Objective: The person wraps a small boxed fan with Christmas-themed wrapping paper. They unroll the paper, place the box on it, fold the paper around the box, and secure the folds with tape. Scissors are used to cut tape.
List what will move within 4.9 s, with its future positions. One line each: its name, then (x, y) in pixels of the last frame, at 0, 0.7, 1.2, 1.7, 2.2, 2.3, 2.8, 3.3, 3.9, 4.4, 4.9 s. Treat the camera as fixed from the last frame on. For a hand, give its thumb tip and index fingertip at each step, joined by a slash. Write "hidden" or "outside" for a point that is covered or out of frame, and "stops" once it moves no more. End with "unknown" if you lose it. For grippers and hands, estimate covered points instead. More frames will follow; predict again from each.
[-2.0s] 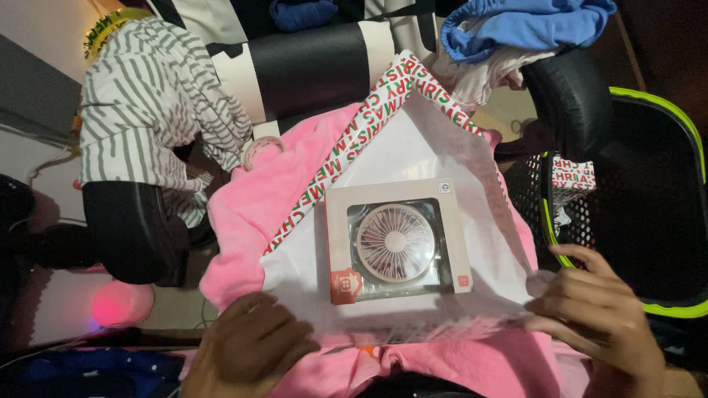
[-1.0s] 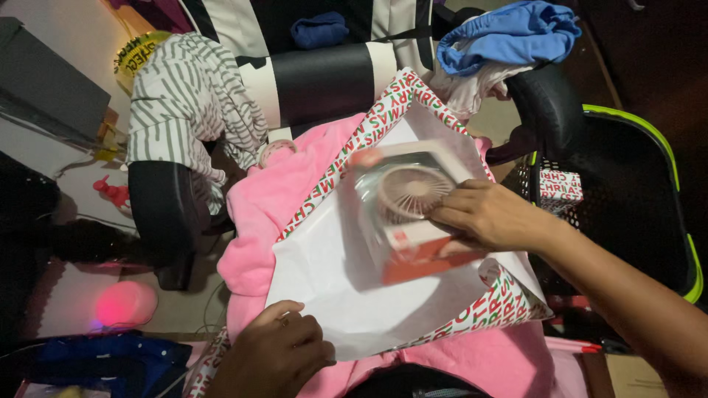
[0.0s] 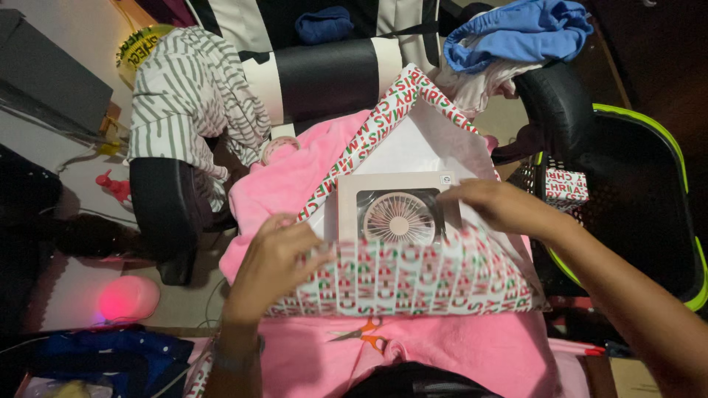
boxed pink fan: (396, 210) (397, 178) stops
Christmas wrapping paper sheet: (404, 243) (406, 205) (411, 202) (416, 203) (403, 201) (404, 201) (409, 199) (399, 193) (393, 197) (390, 192) (396, 188)
left hand: (333, 258)/(319, 250) (319, 184)/(301, 192) (293, 180)/(289, 174) (381, 183)/(365, 177) (375, 176)/(366, 178) (375, 175)/(366, 177) (382, 161)/(385, 156) (312, 142)/(311, 85) (350, 161)/(350, 138) (360, 182)/(350, 187) (362, 183)/(354, 184)
right hand: (472, 208)/(443, 197) (466, 178)/(475, 176) (480, 163)/(493, 164) (483, 158)/(493, 155) (431, 169)/(434, 178) (431, 170)/(436, 178) (434, 168)/(436, 173) (435, 169)/(436, 175) (430, 171)/(433, 175) (430, 167)/(433, 172) (429, 163)/(431, 169)

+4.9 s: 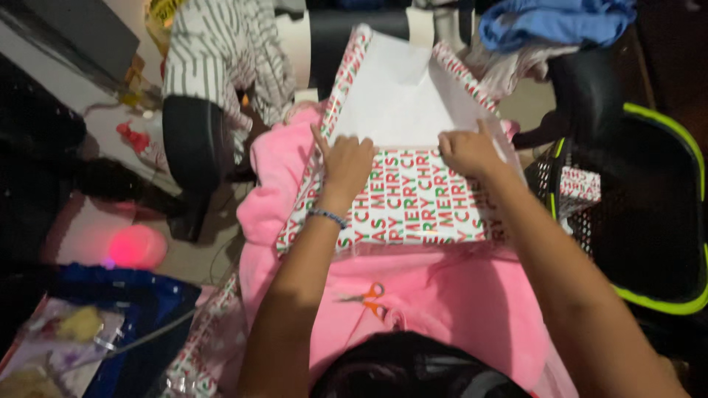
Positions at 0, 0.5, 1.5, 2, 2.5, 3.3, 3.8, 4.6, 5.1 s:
Christmas wrapping paper sheet: (407, 160) (409, 178) stops
clear tape roll: hidden hidden hidden hidden hidden (384, 303) (426, 287) (417, 305) (422, 308)
left hand: (375, 150)/(367, 151) (395, 325)/(408, 312) (382, 325)/(388, 301) (339, 332)/(340, 302) (216, 363)/(216, 356) (385, 335)/(386, 274) (421, 317)/(423, 278) (421, 342)/(412, 305) (416, 333)/(425, 293)
right hand: (443, 140)/(444, 147) (459, 227)/(447, 217) (494, 287)/(488, 270) (458, 309)/(440, 284) (406, 309)/(390, 282) (394, 317)/(386, 281) (428, 294)/(426, 271) (427, 295)/(414, 274) (435, 298)/(419, 277)

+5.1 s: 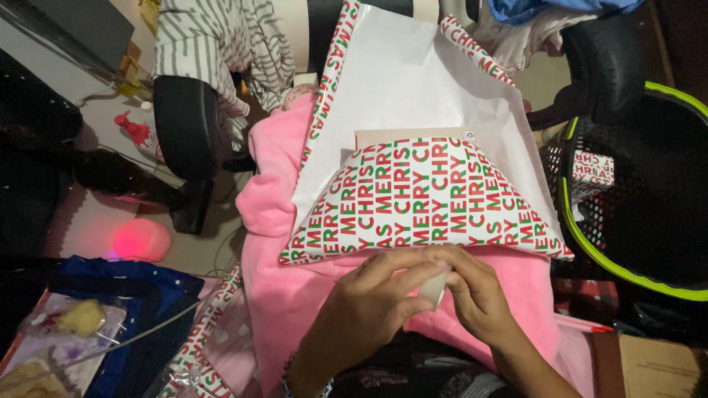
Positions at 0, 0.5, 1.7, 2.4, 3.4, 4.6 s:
clear tape roll: (433, 285) (426, 288) (422, 292) (421, 271) (443, 257) (430, 268)
left hand: (427, 310)/(435, 267) (416, 298)/(410, 287) (410, 294)/(413, 283) (411, 249)/(401, 245) (450, 292)/(442, 256) (435, 296)/(427, 259)
right hand: (446, 275)/(428, 254) (432, 277)/(420, 257) (428, 278)/(411, 262) (419, 293)/(423, 271) (436, 282)/(443, 270) (429, 285)/(433, 272)

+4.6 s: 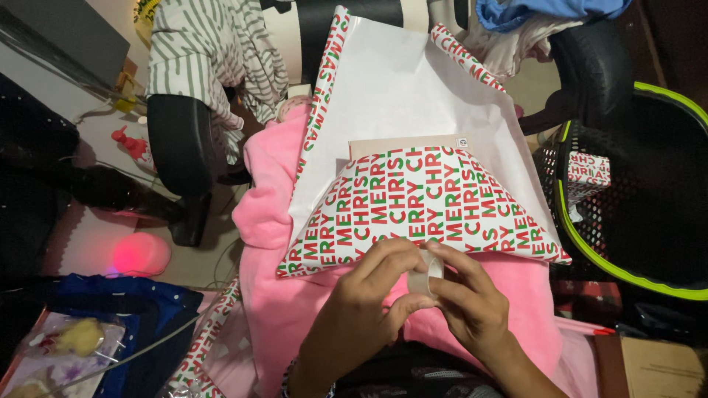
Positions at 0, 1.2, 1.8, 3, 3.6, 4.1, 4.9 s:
clear tape roll: (425, 274) (421, 284) (421, 273) (427, 265) (414, 263) (417, 251) (425, 244)
left hand: (429, 302)/(420, 266) (410, 272)/(411, 265) (409, 270)/(392, 217) (407, 243)/(401, 235) (390, 238)/(382, 231) (401, 205)/(388, 197) (432, 180)/(418, 173)
right hand: (425, 291)/(429, 278) (427, 300)/(423, 285) (420, 296)/(423, 276) (428, 287)/(424, 272) (421, 284)/(414, 269) (423, 271)/(411, 263) (426, 259)/(424, 256)

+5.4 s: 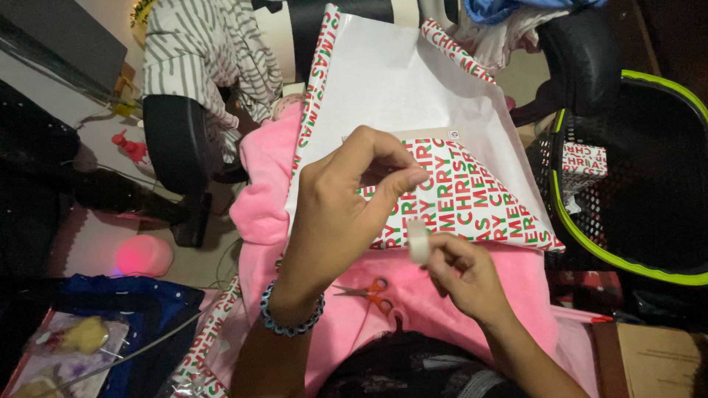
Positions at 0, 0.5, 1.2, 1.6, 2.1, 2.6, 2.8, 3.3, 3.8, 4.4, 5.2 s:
orange-handled scissors: (368, 294) (369, 290) (369, 287) (391, 287) (526, 287) (506, 211) (495, 218) (497, 224) (508, 239) (522, 260) (481, 297)
clear tape roll: (418, 242) (412, 216) hidden hidden (408, 227) (420, 228) (421, 232) (430, 239) (433, 249) (433, 263) (428, 246)
left hand: (421, 170)/(404, 160) (418, 161)/(418, 147) (426, 173)/(425, 149) (419, 177)/(424, 151) (424, 179)/(428, 159) (436, 190)/(436, 167) (440, 194)/(442, 168) (436, 217)/(459, 162) (441, 247)/(456, 149) (452, 249)/(458, 154) (446, 245)/(442, 146)
right hand: (428, 258)/(420, 246) (385, 300)/(381, 287) (384, 294)/(385, 290) (409, 294)/(409, 278) (514, 325)/(510, 258) (531, 234)/(524, 179) (532, 231)/(518, 179) (542, 231)/(519, 191) (555, 260)/(536, 226) (542, 266)/(517, 236) (459, 240)/(506, 223)

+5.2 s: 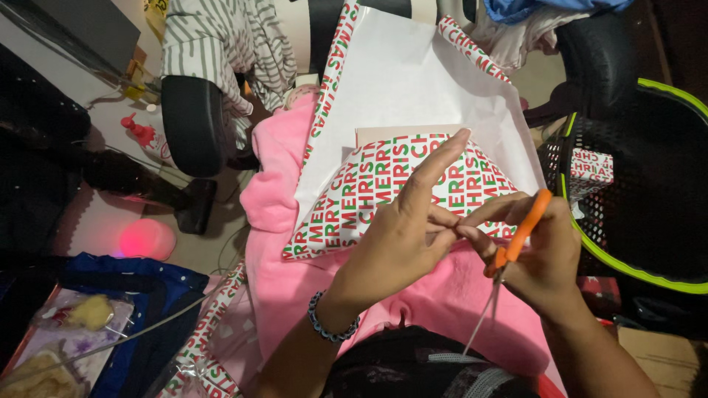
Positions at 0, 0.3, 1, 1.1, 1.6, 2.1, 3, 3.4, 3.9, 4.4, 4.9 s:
orange-handled scissors: (503, 265) (515, 272) (494, 275) (495, 277) (501, 274) (504, 276) (506, 273) (490, 262) (504, 262) (512, 266) (461, 220)
clear tape roll: (437, 238) (436, 233) (423, 263) (422, 261) (428, 259) (435, 260) (434, 247) (416, 236) (441, 253) (427, 247) (415, 240)
left hand: (456, 235)/(456, 137) (386, 204)/(370, 155) (204, 133)/(192, 134) (206, 135)/(189, 135) (180, 139)/(126, 129) (184, 125)/(155, 114) (208, 169)/(165, 149) (442, 239)/(439, 223) (446, 234)/(439, 223) (443, 222)/(431, 214) (434, 200)/(424, 196)
right hand: (467, 233)/(515, 216) (461, 230)/(509, 216) (458, 253)/(487, 225) (459, 253)/(487, 225) (466, 253)/(493, 218) (467, 249)/(501, 222) (470, 245)/(505, 222) (458, 238)/(494, 216) (448, 242)/(477, 216) (437, 255)/(475, 219) (418, 245)/(427, 220)

